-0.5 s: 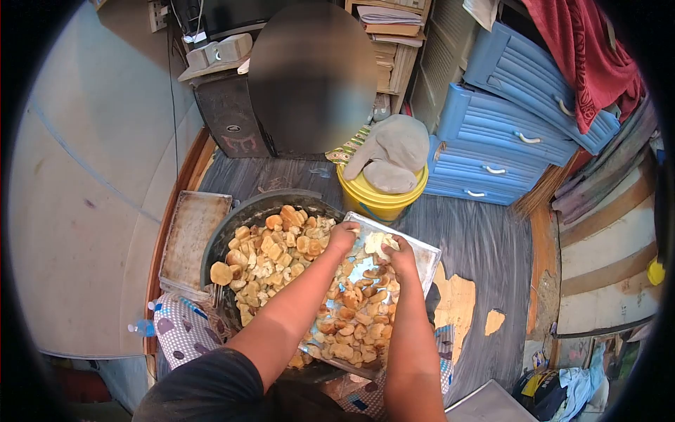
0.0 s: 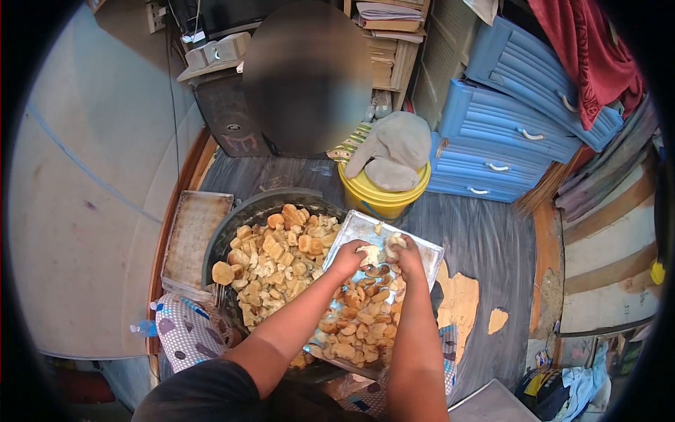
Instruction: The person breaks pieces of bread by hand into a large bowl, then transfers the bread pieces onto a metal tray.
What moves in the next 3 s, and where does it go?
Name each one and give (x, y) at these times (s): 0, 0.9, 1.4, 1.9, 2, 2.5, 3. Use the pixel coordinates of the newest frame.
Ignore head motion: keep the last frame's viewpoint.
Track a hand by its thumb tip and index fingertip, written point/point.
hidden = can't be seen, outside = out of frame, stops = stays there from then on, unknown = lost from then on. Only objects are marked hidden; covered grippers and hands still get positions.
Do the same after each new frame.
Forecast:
pale piece of bread: (380, 250) (378, 239) (384, 235) (383, 233) (380, 233) (383, 251) (371, 254)
left hand: (370, 248)/(370, 244) (379, 238)/(376, 233) (382, 234)/(381, 232) (377, 227)/(377, 225) (375, 224)/(376, 224) (319, 234)/(316, 223) (300, 239)/(295, 232)
right hand: (391, 241)/(397, 233) (380, 240)/(382, 232) (391, 232)/(392, 228) (380, 233)/(381, 227) (379, 234)/(379, 229) (380, 251)/(387, 243) (379, 279)/(384, 263)

